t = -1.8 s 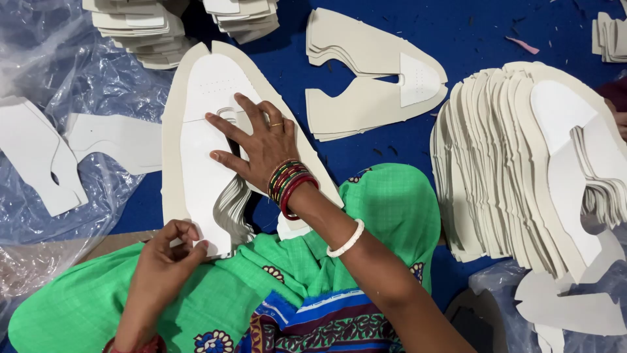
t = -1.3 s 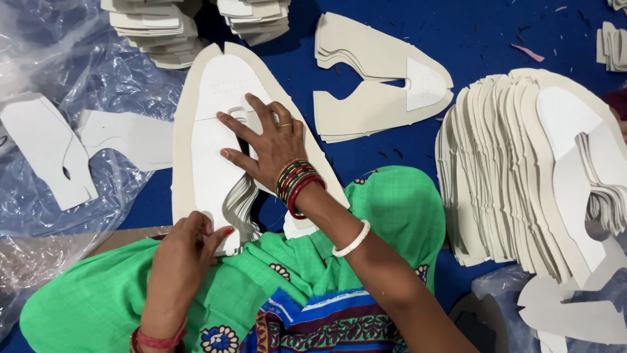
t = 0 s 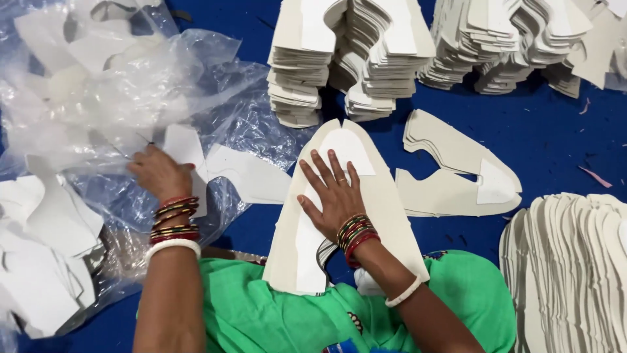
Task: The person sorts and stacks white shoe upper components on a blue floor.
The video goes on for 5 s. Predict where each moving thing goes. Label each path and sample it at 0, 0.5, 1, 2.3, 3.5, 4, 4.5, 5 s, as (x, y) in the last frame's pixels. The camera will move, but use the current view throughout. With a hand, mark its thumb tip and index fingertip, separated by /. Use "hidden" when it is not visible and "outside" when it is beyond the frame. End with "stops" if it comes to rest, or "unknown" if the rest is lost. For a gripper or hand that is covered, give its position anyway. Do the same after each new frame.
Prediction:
white shoe side panel: (186, 162) (184, 165) (250, 183) (365, 211) (365, 218) (366, 217) (362, 212) (362, 212)
beige U-shaped shoe upper: (465, 176) (465, 176) (465, 176) (465, 176) (465, 176) (465, 176) (465, 176) (460, 160)
left hand: (191, 169)/(147, 159) (171, 153)/(152, 141) (245, 200)/(228, 145) (318, 195)/(342, 167) (349, 216)/(345, 170) (351, 218)/(347, 170) (348, 204)/(353, 168) (346, 204)/(345, 166)
right hand: (301, 197)/(303, 161) (300, 187)/(304, 151) (252, 192)/(240, 166) (378, 225)/(382, 203) (389, 278)/(390, 234) (388, 278)/(385, 264) (342, 231)/(364, 187) (422, 205)/(441, 158)

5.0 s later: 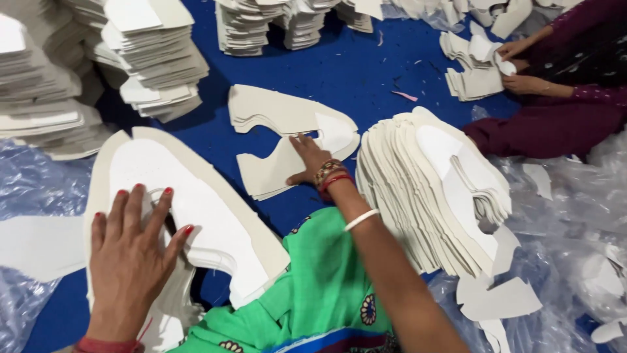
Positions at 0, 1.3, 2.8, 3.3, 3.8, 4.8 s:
beige U-shaped shoe upper: (302, 132) (138, 239) (175, 204) stops
white shoe side panel: outside outside (108, 332) (130, 281) (146, 268) (145, 278)
left hand: (188, 229)/(169, 190) outside/(97, 218) (33, 322)/(69, 263) (100, 259)/(100, 249) (119, 255)/(112, 247) (122, 251)/(110, 247)
right hand: (289, 186)/(290, 135) (249, 212)/(236, 194) outside/(92, 264) (175, 206)/(165, 171) (180, 205)/(171, 170) (152, 246)/(129, 209)

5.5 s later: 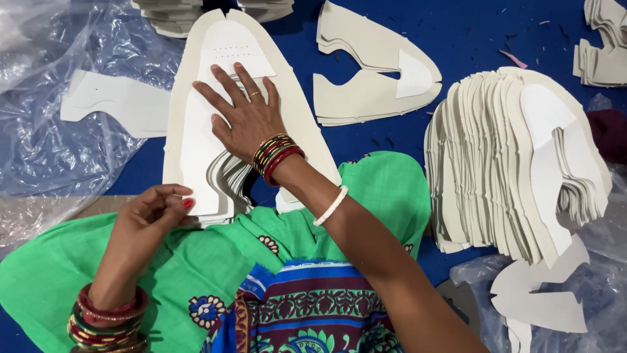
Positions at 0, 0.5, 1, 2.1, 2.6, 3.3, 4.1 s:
white shoe side panel: (201, 147) (204, 148) (186, 152) (173, 129) stops
white shoe side panel: (118, 102) (118, 102) (118, 102) (140, 104) (138, 108) (115, 107) (132, 82)
left hand: (182, 205)/(188, 194) (196, 207)/(191, 203) (205, 208)/(193, 201) (114, 103)/(96, 73) (88, 111)/(85, 94) (123, 130)/(67, 79) (114, 119)/(52, 78)
right hand: (218, 117)/(197, 81) (218, 119)/(197, 83) (213, 120)/(190, 83) (174, 107)/(166, 59) (172, 103)/(170, 66) (138, 111)/(130, 89) (126, 66)/(143, 61)

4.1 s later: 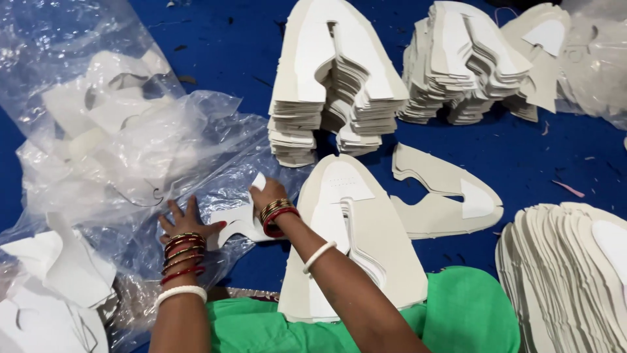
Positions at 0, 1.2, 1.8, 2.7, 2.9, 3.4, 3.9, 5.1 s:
white shoe side panel: (250, 201) (373, 234) (358, 235) (359, 236) (362, 235) (361, 235) (352, 238) (352, 238)
beige U-shaped shoe upper: (449, 196) (449, 196) (449, 196) (449, 196) (449, 196) (449, 196) (449, 196) (422, 182)
left hand: (226, 227)/(192, 197) (329, 230)/(330, 215) (317, 211)/(335, 190) (347, 227)/(341, 197) (346, 225)/(340, 195) (346, 226)/(338, 198) (351, 231)/(346, 198) (359, 234)/(343, 188)
right hand: (249, 190)/(258, 186) (392, 244)/(389, 232) (377, 241)/(377, 232) (372, 247)/(385, 223) (389, 277)/(385, 246) (390, 280)/(385, 265) (380, 251)/(390, 220) (396, 216)/(391, 197)

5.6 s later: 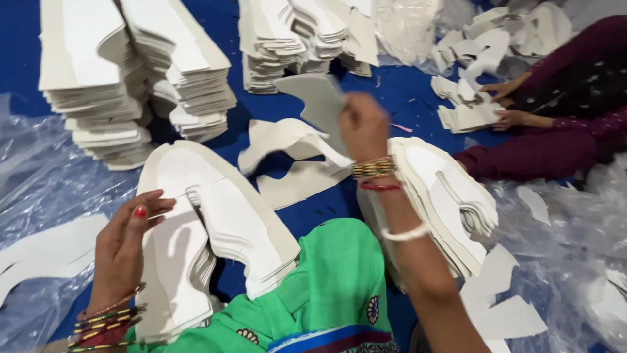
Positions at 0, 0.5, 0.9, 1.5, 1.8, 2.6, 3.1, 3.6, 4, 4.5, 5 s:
beige U-shaped shoe upper: (313, 123) (193, 207) (210, 220) (211, 230) stops
bunch of white shoe panels: hidden hidden hidden outside outside outside outside outside outside (57, 289) (77, 273)
left hand: (134, 209)/(155, 194) (65, 247)/(144, 228) (163, 245)/(143, 227) outside outside outside outside outside outside (49, 308)/(42, 308) (55, 315)/(37, 317)
right hand: (347, 109)/(345, 99) (272, 209)/(269, 200) (292, 229)/(268, 225) (224, 229)/(220, 192) (223, 229)/(219, 192) outside/(21, 335) outside outside (73, 271)/(41, 218) (95, 236)/(62, 208) (105, 322)/(82, 279)

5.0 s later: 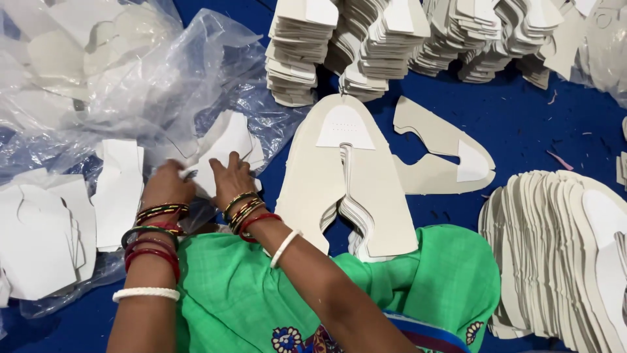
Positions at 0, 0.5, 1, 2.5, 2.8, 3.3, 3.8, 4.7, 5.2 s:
white shoe side panel: hidden (223, 149) (229, 147) (375, 208) (375, 193) (366, 192) stops
left hand: (182, 180)/(170, 175) (206, 176)/(209, 170) (214, 169)/(213, 166) (345, 184)/(364, 185) (327, 158)/(344, 137) (323, 160)/(346, 141) (330, 160)/(350, 142) (341, 172)/(347, 142) (340, 172)/(345, 142)
right hand: (215, 202)/(212, 160) (227, 170)/(228, 154) (219, 174)/(233, 162) (387, 219)/(373, 204) (388, 196)/(386, 186) (378, 196)/(377, 186) (377, 196)/(377, 184) (380, 242)/(373, 220) (375, 248)/(374, 234)

